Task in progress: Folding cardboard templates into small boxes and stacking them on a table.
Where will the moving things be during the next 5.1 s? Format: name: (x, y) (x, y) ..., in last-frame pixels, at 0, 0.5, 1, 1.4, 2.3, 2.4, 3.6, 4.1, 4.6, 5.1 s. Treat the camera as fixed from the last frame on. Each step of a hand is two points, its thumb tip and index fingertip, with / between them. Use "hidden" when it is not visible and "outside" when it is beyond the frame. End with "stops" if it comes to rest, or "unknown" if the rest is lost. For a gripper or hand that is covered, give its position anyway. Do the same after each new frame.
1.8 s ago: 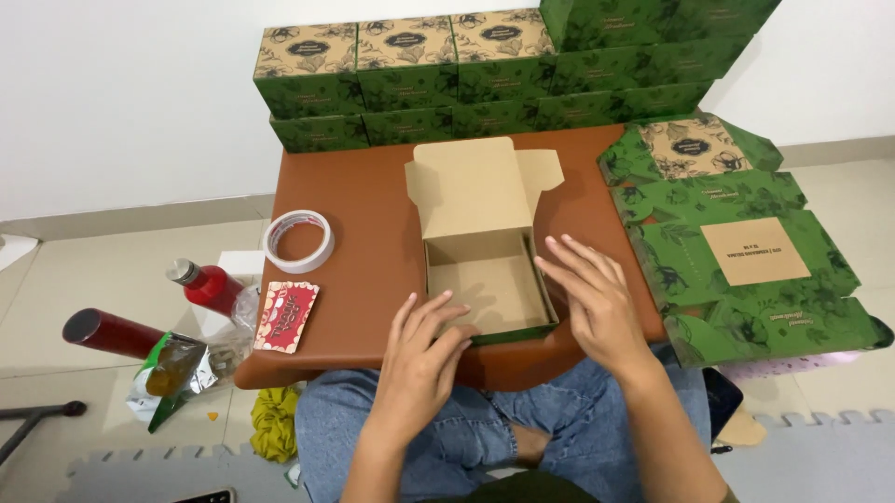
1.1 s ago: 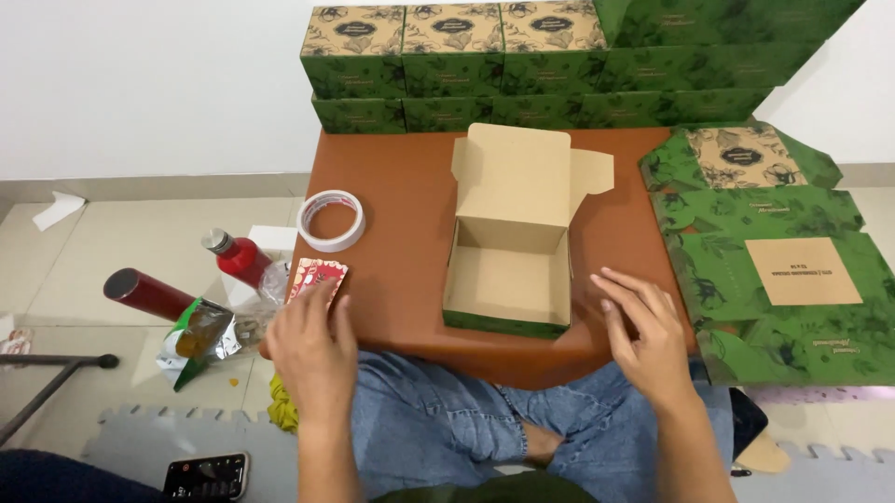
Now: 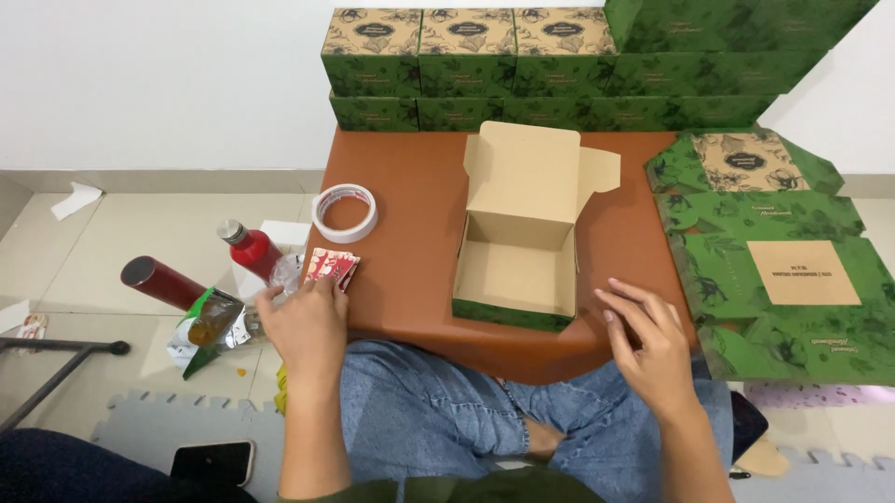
green and tan floral cardboard box: (519, 245) (519, 245) (519, 245) (519, 245) (519, 245) (531, 240) (557, 256) (564, 252) (559, 249) (556, 248)
red printed card: (329, 270) (336, 270) (332, 269) (481, 244) (536, 261) (536, 261) (536, 261) hidden hidden hidden
left hand: (333, 287)/(332, 291) (342, 297)/(337, 300) (333, 292)/(327, 283) (466, 256)/(473, 251) (512, 237)/(508, 237) (499, 172)/(504, 154) (477, 264)/(464, 206) (491, 272)/(499, 238) (503, 285)/(505, 264) (501, 283)/(505, 271)
right hand: (609, 310)/(596, 294) (606, 317)/(594, 301) (615, 321)/(607, 296) (542, 278)/(540, 254) (546, 253)/(545, 248) (587, 184)/(589, 176) (614, 255)/(617, 201) (628, 269)/(617, 228) (615, 280)/(615, 265) (611, 284)/(607, 276)

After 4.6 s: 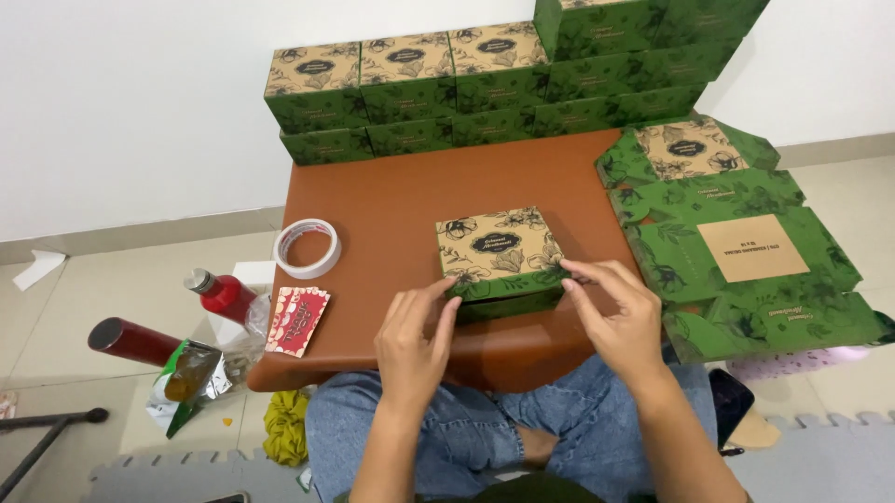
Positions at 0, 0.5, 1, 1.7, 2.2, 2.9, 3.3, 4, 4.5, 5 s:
green and tan floral cardboard box: (499, 260) (498, 259) (497, 258) (493, 262) (493, 195) (506, 51) (508, 39) (506, 28) stops
left hand: (457, 300)/(455, 280) (456, 298)/(457, 286) (460, 306)/(456, 297) (450, 320)/(450, 306) (444, 262)/(432, 221) (469, 113)/(446, 76) (484, 136)/(475, 101) (489, 142)/(471, 95) (486, 144)/(470, 98) (503, 268)/(476, 225)
right hand: (564, 281)/(560, 267) (562, 285)/(555, 278) (566, 287)/(558, 281) (544, 313)/(557, 288) (542, 250)/(555, 217) (538, 106)/(551, 82) (515, 128)/(519, 87) (513, 137)/(513, 84) (511, 136)/(514, 85) (518, 242)/(518, 213)

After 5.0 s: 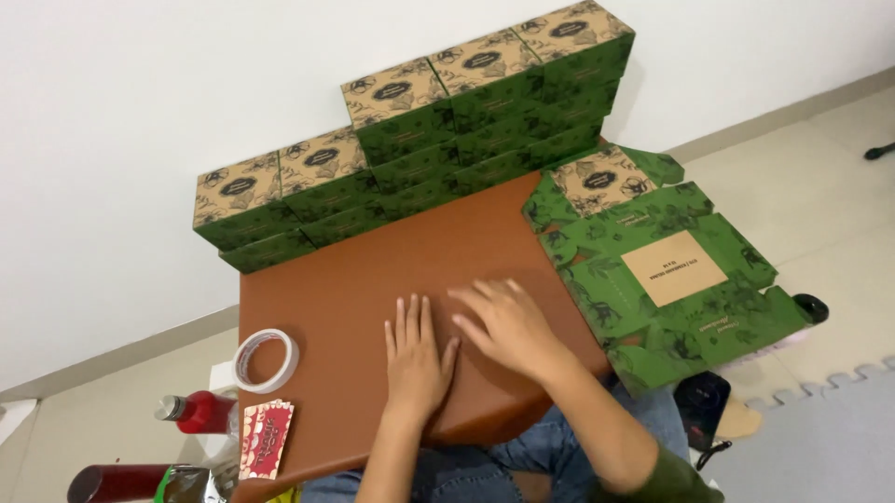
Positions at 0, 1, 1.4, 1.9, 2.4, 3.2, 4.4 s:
green and tan flat box template: (656, 257) (656, 257) (654, 254) (655, 247) (421, 327) (423, 354) (421, 333)
left hand: (456, 340)/(421, 303) (613, 355)/(564, 287) (616, 357)/(565, 285) (596, 363)/(522, 301) (447, 496)/(363, 460) (416, 479)/(416, 446) (401, 413)/(396, 391)
right hand: (459, 319)/(454, 289) (615, 382)/(628, 331) (675, 363)/(667, 325) (701, 302)/(692, 302) (500, 366)/(507, 364) (533, 466)/(529, 411) (420, 448)/(413, 398)

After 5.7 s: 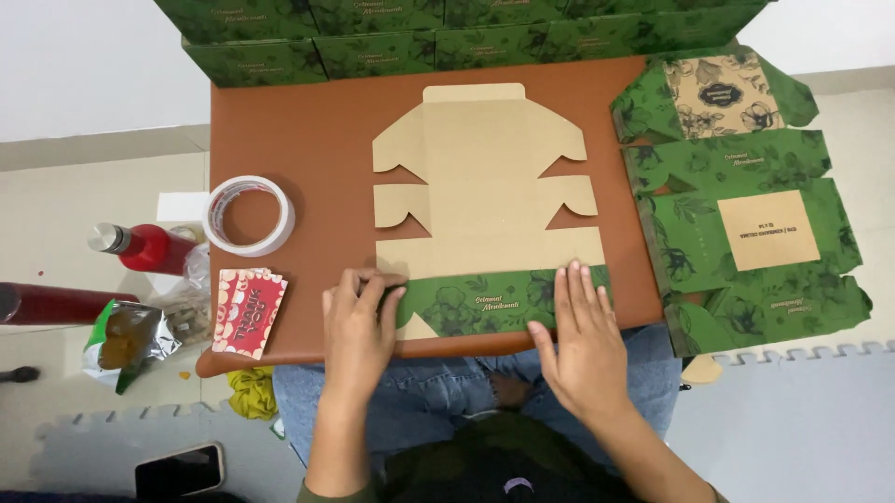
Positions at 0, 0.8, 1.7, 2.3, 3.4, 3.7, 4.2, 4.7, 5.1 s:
green and tan flat box template: (487, 226) (488, 225) (481, 238) (482, 249) (486, 239) stops
left hand: (399, 294)/(400, 281) (398, 293)/(398, 280) (429, 367)/(406, 312) (387, 285)/(368, 308) (396, 272)/(372, 264) (399, 271)/(373, 265) (394, 273)/(367, 265) (399, 269)/(370, 270) (401, 270)/(372, 269)
right hand: (533, 323)/(564, 271) (542, 330)/(572, 274) (523, 355)/(540, 274) (572, 266)/(621, 229) (515, 316)/(534, 263) (522, 308)/(552, 255) (432, 345)/(446, 283) (535, 313)/(572, 262) (399, 335)/(415, 272)

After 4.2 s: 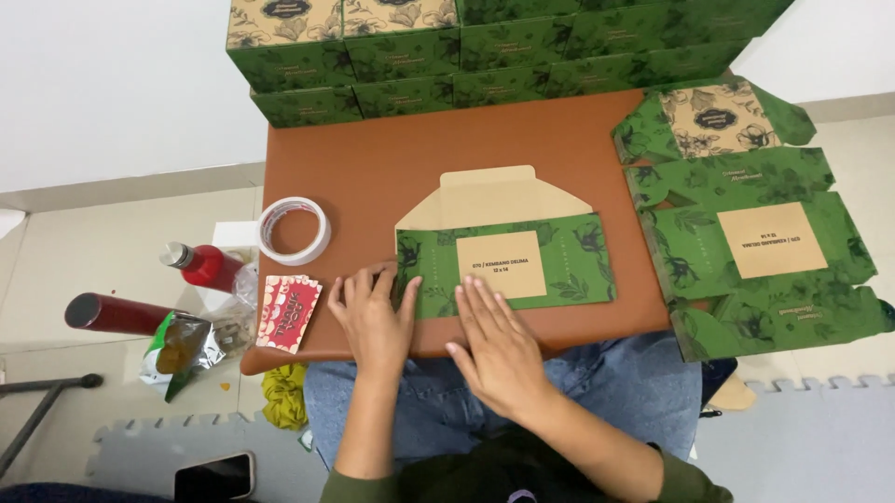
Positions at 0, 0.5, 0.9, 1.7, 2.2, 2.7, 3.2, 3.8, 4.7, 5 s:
left hand: (415, 280)/(392, 273) (420, 277)/(395, 279) (422, 278)/(396, 277) (419, 281)/(395, 268) (409, 283)/(395, 265) (434, 179)/(441, 162) (493, 287)/(489, 243) stops
right hand: (450, 344)/(462, 287) (545, 317)/(578, 270) (420, 337)/(435, 279) (444, 341)/(465, 286) (563, 245)/(566, 209) (523, 351)/(530, 324) (521, 344)/(564, 275) (512, 251)/(538, 217) (518, 231)/(542, 202) (538, 332)/(558, 288)

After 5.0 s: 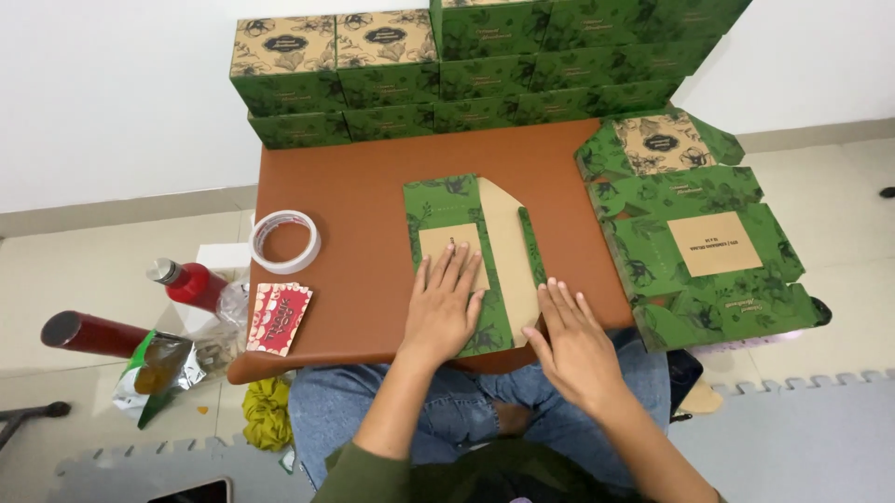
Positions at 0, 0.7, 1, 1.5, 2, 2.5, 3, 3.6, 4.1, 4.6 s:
green and tan flat box template: (474, 257) (472, 255) (476, 253) (477, 270) (453, 263) (448, 273) (453, 272) stops
left hand: (482, 291)/(478, 255) (485, 291)/(481, 253) (522, 320)/(511, 286) (397, 312)/(381, 287) (420, 309)/(406, 274) (458, 298)/(446, 260) stops
right hand: (525, 327)/(541, 288) (513, 261)/(527, 231) (530, 298)/(534, 270) (591, 271)/(589, 254) (474, 294)/(472, 261) (467, 299)/(474, 260) (454, 256)/(465, 215) (460, 222)/(466, 191) (471, 303)/(473, 253) (456, 232)/(465, 198)

